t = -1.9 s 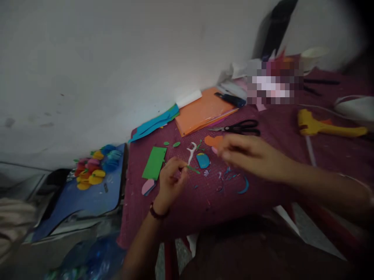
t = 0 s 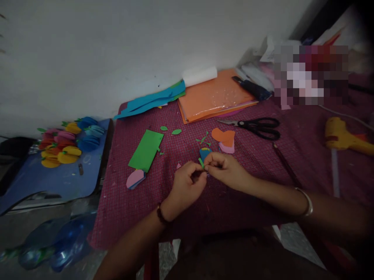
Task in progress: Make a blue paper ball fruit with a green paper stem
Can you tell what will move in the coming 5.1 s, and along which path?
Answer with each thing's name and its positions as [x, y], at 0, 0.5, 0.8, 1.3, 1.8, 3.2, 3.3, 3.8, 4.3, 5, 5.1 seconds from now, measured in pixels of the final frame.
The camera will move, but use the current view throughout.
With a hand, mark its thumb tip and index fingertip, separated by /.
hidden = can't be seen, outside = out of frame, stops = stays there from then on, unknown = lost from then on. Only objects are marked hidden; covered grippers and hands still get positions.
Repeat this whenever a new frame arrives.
small green paper stem strip: [201, 163] [200, 167] [203, 169] [205, 167] [204, 174] [203, 168] [204, 169] [203, 174] [203, 168] [199, 167] [199, 167]
left hand: [204, 172]/[203, 178] [203, 168]/[202, 178] [203, 172]/[204, 175] [206, 169]/[202, 172] [206, 177]/[203, 176] [199, 166]/[199, 168] [202, 168]/[202, 171] [202, 170]/[200, 178] [205, 172]/[205, 179] [200, 171]/[202, 180] [200, 171]/[202, 180]

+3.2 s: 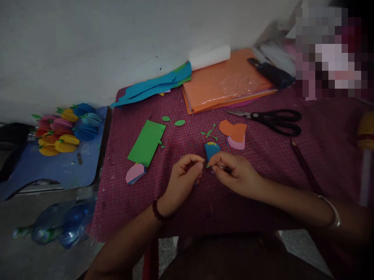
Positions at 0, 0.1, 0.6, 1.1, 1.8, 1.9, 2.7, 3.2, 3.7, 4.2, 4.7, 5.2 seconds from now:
thin white strip: hidden hidden hidden hidden hidden hidden hidden hidden hidden hidden [211, 174] [226, 153]
left hand: [204, 164]/[205, 166] [208, 166]/[208, 170] [209, 169]/[206, 178] [212, 171]/[211, 180] [206, 169]/[207, 179] [206, 169]/[207, 179] [201, 163]/[207, 166] [209, 170]/[209, 174] [213, 173]/[213, 172] [213, 172]/[211, 177] [210, 170]/[208, 184] [207, 171]/[209, 182]
right hand: [215, 168]/[211, 169] [215, 168]/[211, 170] [213, 172]/[211, 173] [213, 168]/[215, 173] [212, 170]/[211, 173] [212, 170]/[210, 174] [212, 168]/[214, 169] [214, 169]/[212, 169] [218, 172]/[214, 171] [219, 176]/[214, 174] [214, 173]/[214, 179] [227, 156]/[225, 160]

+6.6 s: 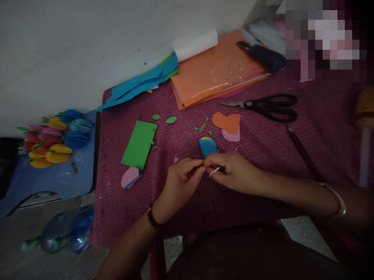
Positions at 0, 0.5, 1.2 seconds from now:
thin white strip: [214, 171] [214, 172] [217, 164]
left hand: [205, 169]/[210, 168] [202, 170]/[205, 174] [210, 173]/[205, 162]

